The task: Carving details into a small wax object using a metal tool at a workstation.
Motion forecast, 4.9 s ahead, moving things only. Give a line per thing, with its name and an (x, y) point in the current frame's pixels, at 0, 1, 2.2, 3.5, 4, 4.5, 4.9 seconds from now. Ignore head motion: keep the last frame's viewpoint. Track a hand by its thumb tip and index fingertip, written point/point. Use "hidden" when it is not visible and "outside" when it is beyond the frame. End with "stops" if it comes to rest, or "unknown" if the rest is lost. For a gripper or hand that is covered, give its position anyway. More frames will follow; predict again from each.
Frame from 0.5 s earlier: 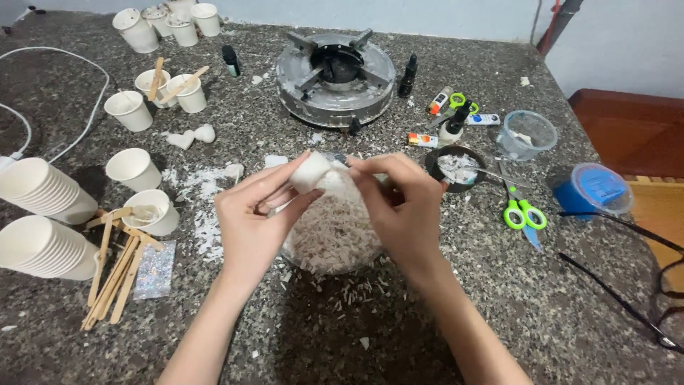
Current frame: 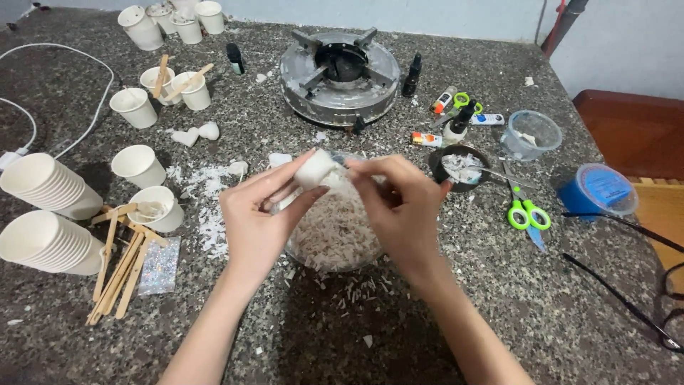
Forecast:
metal carving blade: (348, 164) (333, 185) (338, 184) (339, 180) (340, 177) (339, 181) (329, 188)
left hand: (323, 193)/(307, 155) (317, 188)/(297, 149) (321, 188)/(303, 151) (321, 191)/(305, 157) (313, 185)/(294, 151) (316, 188)/(302, 154) (308, 184)/(295, 151)
right hand: (350, 170)/(350, 171) (328, 189)/(326, 186) (338, 181)/(332, 177) (336, 177)/(333, 175) (336, 179)/(336, 177) (334, 178)/(331, 177) (325, 191)/(323, 186)

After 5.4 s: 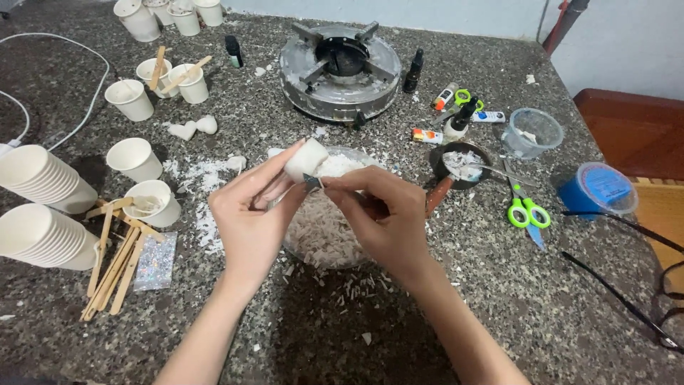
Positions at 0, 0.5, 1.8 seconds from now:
left hand: (305, 184)/(292, 148) (317, 184)/(301, 149) (299, 172)/(297, 129)
right hand: (329, 187)/(324, 182) (338, 177)/(331, 173) (339, 182)/(340, 179)

